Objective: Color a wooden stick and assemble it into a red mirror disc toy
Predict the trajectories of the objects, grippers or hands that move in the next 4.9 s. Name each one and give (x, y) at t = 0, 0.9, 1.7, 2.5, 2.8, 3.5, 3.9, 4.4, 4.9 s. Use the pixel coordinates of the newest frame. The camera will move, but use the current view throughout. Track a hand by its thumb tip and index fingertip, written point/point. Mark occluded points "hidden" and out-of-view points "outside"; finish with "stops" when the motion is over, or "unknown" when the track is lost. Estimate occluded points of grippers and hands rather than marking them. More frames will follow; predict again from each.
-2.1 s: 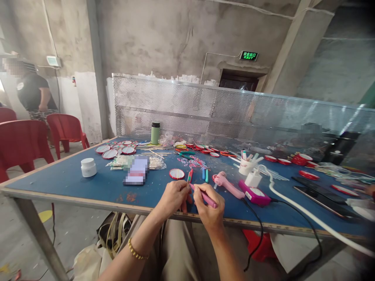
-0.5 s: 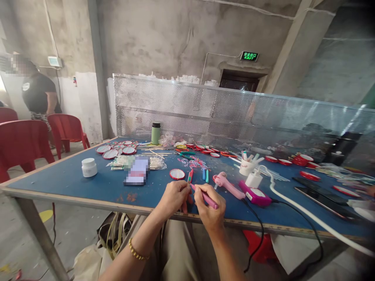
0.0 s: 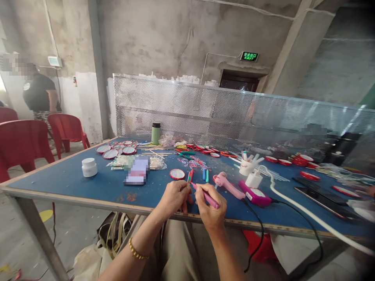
pink marker pen: (206, 197) (209, 197) (211, 186) (214, 183) (213, 184) (211, 187) stops
left hand: (192, 187)/(190, 197) (194, 183)/(193, 191) (191, 186)/(189, 193) (193, 188)/(193, 190) (194, 186)/(193, 193) (196, 188)/(194, 196) stops
right hand: (200, 187)/(196, 191) (203, 187)/(199, 189) (204, 179)/(200, 178) (207, 175)/(204, 178) (206, 177)/(201, 179) (202, 180)/(200, 186) stops

